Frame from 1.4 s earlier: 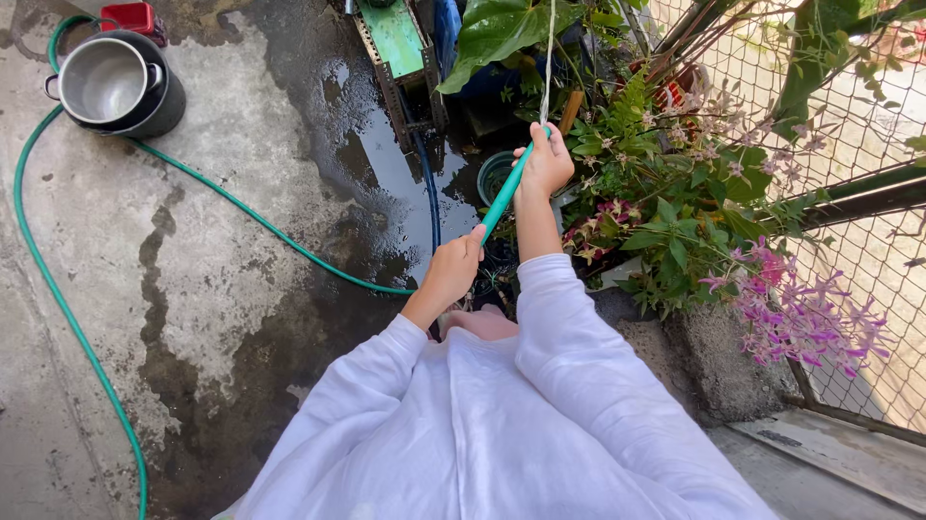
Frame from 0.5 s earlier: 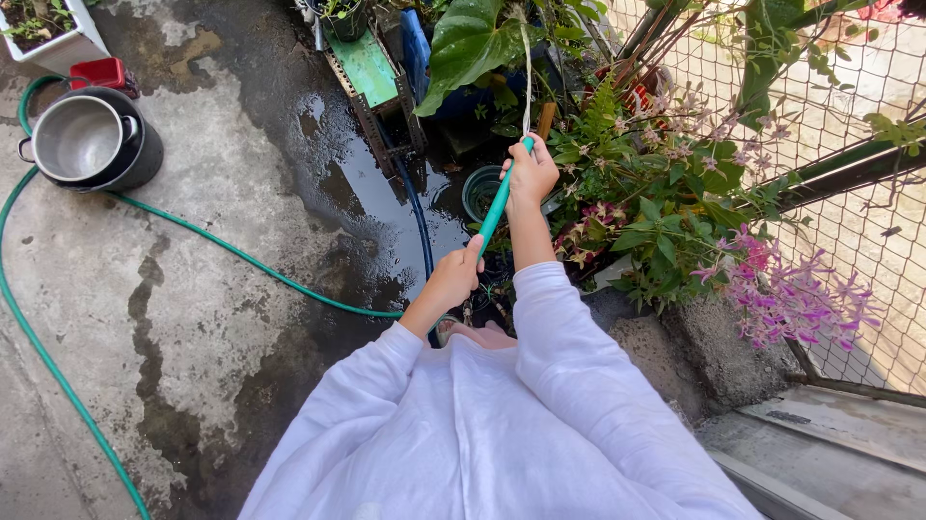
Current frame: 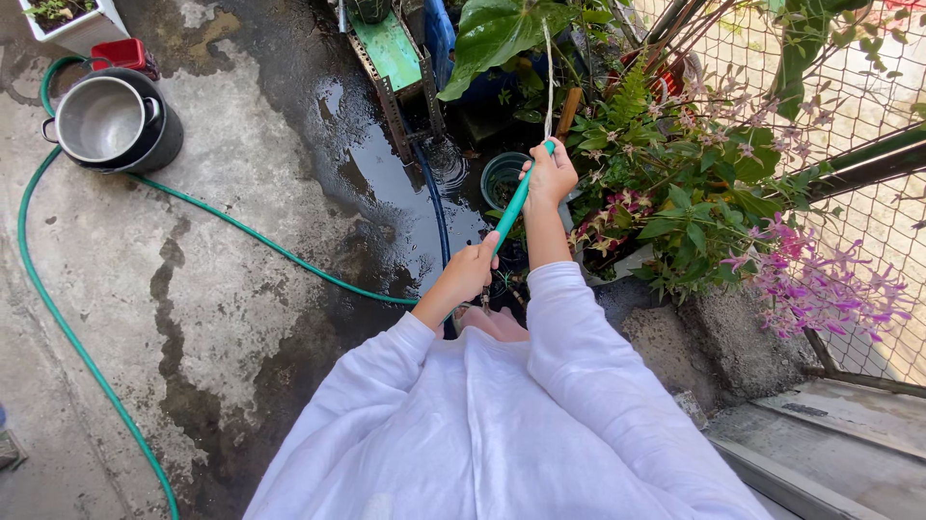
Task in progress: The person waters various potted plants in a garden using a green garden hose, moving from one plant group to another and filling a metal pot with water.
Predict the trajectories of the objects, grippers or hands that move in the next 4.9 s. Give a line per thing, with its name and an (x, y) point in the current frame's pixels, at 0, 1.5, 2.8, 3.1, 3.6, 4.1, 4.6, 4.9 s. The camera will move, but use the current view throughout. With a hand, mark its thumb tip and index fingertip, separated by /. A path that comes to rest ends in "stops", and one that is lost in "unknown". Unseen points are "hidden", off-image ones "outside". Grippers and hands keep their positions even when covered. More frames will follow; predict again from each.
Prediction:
green garden hose: (514, 207) (498, 203) (438, 195) (433, 190) (487, 171) (608, 91) (644, 67) (649, 66)
left hand: (493, 233)/(490, 271) (484, 237)/(491, 271) (414, 221)/(422, 257) (406, 216)/(413, 254) (452, 191)/(454, 229) (574, 111)/(562, 153) (616, 85)/(599, 131) (620, 87)/(603, 129)
right hand: (535, 146)/(542, 136) (503, 137)/(510, 123) (462, 121)/(469, 110) (457, 119)/(470, 105) (536, 95)/(549, 86) outside outside outside

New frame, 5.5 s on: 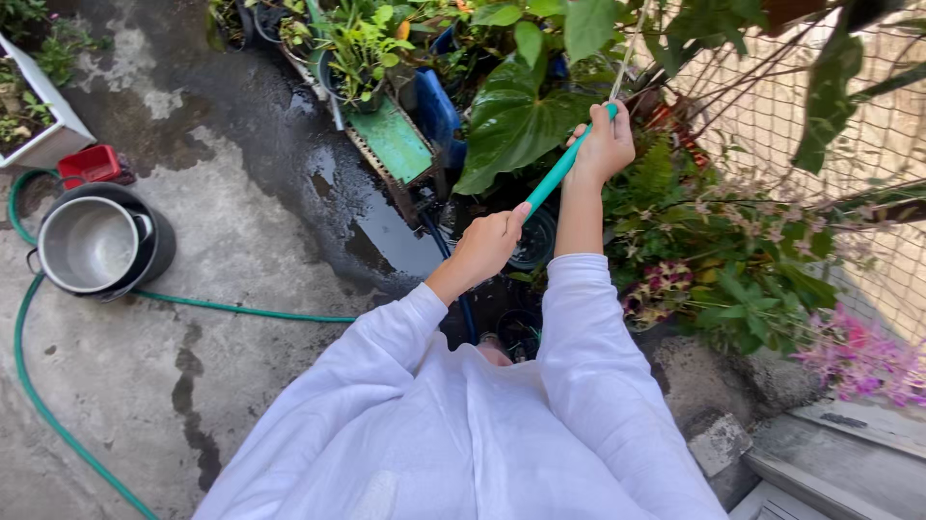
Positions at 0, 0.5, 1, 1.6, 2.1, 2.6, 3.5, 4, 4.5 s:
green garden hose: (551, 179) (392, 210) (355, 209) (356, 195) (339, 177) (301, 129) (296, 106) (293, 95) (289, 84)
left hand: (524, 206)/(512, 241) (363, 240)/(377, 274) (321, 236)/(340, 265) (325, 216)/(342, 244) (308, 199)/(329, 230) (267, 141)/(290, 174) (264, 113)/(284, 142) (259, 101)/(279, 131) (250, 88)/(268, 120)
right hand: (598, 106)/(607, 98) (411, 143)/(420, 133) (374, 149)/(380, 139) (374, 137)/(377, 130) (350, 113)/(358, 102) (315, 74)/(324, 67) (309, 65)/(316, 58) (310, 56)/(317, 50) (316, 45)/(322, 41)

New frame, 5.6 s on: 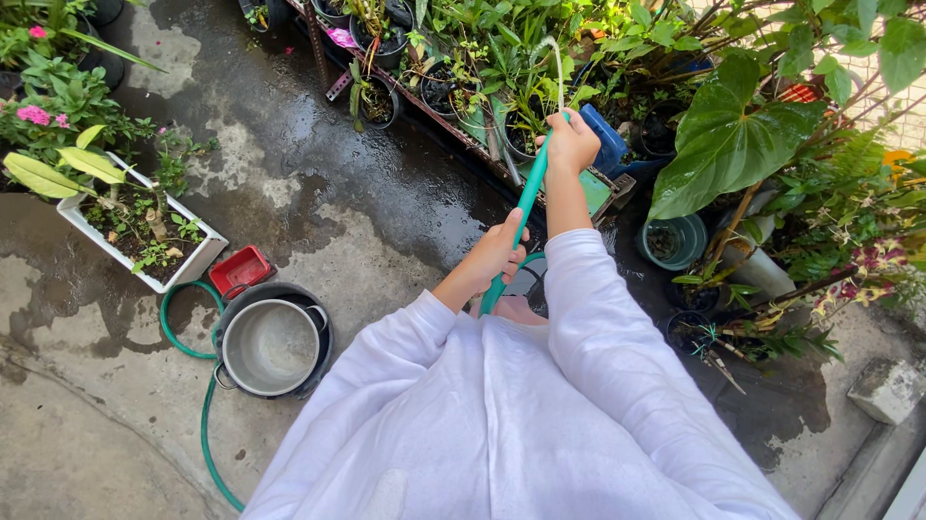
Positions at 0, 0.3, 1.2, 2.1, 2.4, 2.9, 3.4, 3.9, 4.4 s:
green garden hose: (534, 183) (531, 187) (527, 184) (499, 156) (499, 151) (510, 132) (507, 133) (445, 211) (437, 266)
left hand: (517, 209)/(523, 241) (515, 208)/(520, 240) (505, 204)/(509, 237) (471, 172)/(471, 206) (470, 163)/(473, 195) (485, 139)/(484, 174) (479, 136)/(473, 170) (412, 216)/(406, 248) (405, 287)/(403, 319)
right hand: (553, 119)/(558, 111) (551, 128)/(555, 121) (556, 124)/(557, 119) (539, 98)/(544, 92) (544, 93)/(551, 89) (550, 82)/(556, 81) (552, 88)/(561, 89) (492, 160)/(508, 161) (482, 193)/(497, 189)

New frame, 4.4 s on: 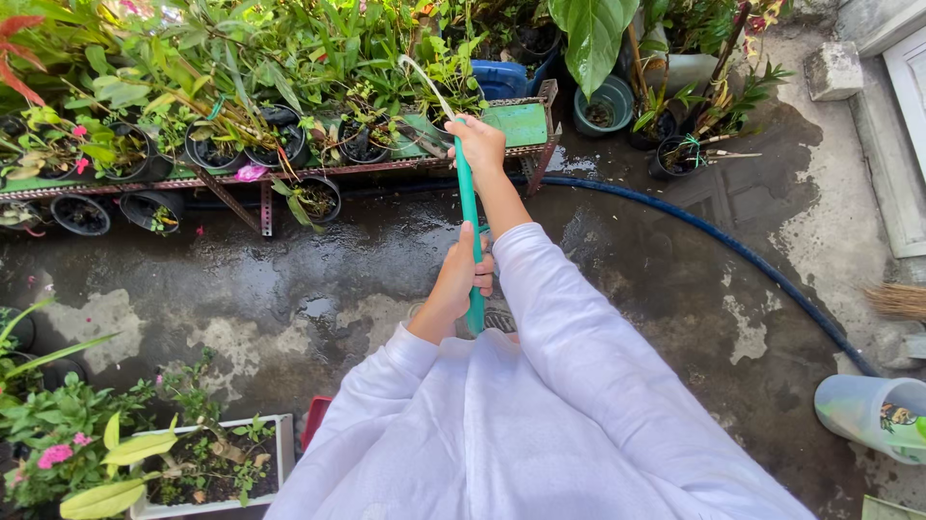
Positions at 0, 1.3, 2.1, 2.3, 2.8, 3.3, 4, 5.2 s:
green garden hose: (467, 199) (458, 444) outside outside outside outside outside outside
left hand: (466, 223)/(483, 249) (476, 488)/(515, 480) outside outside outside outside outside outside
right hand: (448, 124)/(453, 116) (380, 395)/(374, 382) outside outside outside outside outside outside

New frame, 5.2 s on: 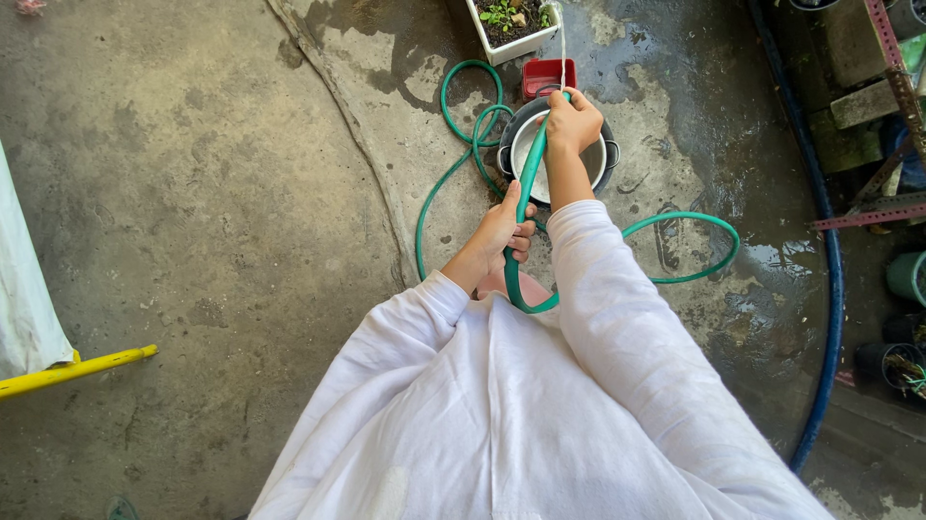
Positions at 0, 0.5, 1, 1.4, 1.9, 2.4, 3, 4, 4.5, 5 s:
green garden hose: (530, 169) (523, 166) (522, 165) (518, 166) (514, 164) (507, 158) (504, 158) (507, 157) (518, 156) (522, 158)
left hand: (513, 180)/(528, 215) (506, 178)/(522, 213) (505, 177)/(521, 211) (502, 178)/(517, 212) (499, 178)/(515, 212) (494, 175)/(511, 212) (490, 176)/(508, 212) (493, 172)/(509, 208) (502, 172)/(517, 209) (507, 177)/(522, 213)
right hand: (555, 95)/(554, 90) (539, 88)/(537, 83) (539, 94)/(539, 89) (535, 95)/(535, 88) (524, 90)/(522, 81) (511, 77)/(510, 70) (510, 75)/(510, 66) (519, 81)/(520, 73) (532, 74)/(534, 67) (536, 64)/(540, 55)

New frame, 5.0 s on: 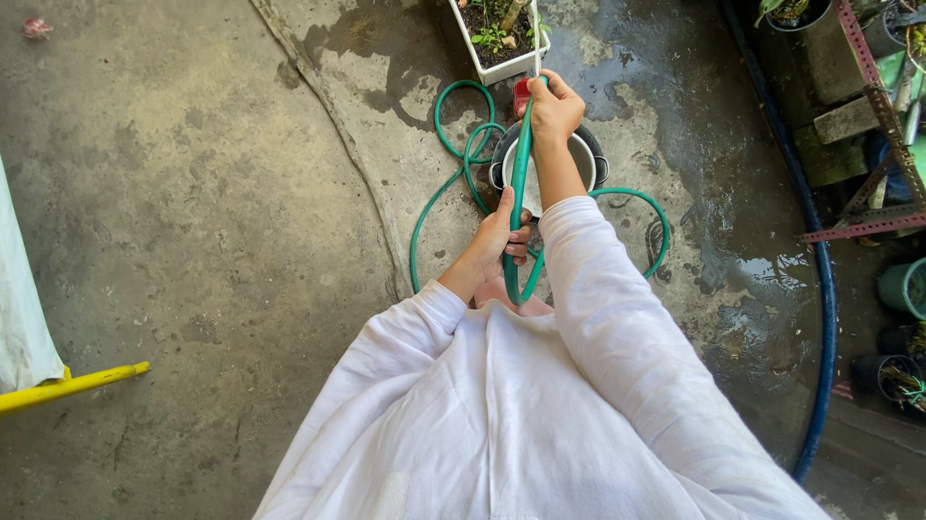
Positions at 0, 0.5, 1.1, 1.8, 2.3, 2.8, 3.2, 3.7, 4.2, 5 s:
green garden hose: (521, 169) (521, 172) (525, 191) (499, 208) (541, 212) (603, 184) (638, 84) (606, 1) outside outside
left hand: (506, 186)/(521, 221) (507, 191)/(523, 226) (508, 208)/(523, 243) (485, 229)/(503, 265) (532, 235)/(551, 274) (604, 212)/(625, 248) (643, 108)/(662, 147) (613, 6)/(638, 43) outside outside/(650, 34)
right hand: (533, 79)/(536, 71) (532, 91)/(534, 84) (541, 115)/(543, 106) (504, 123)/(510, 113) (545, 112)/(549, 98) (589, 87)/(588, 78) outside outside outside outside

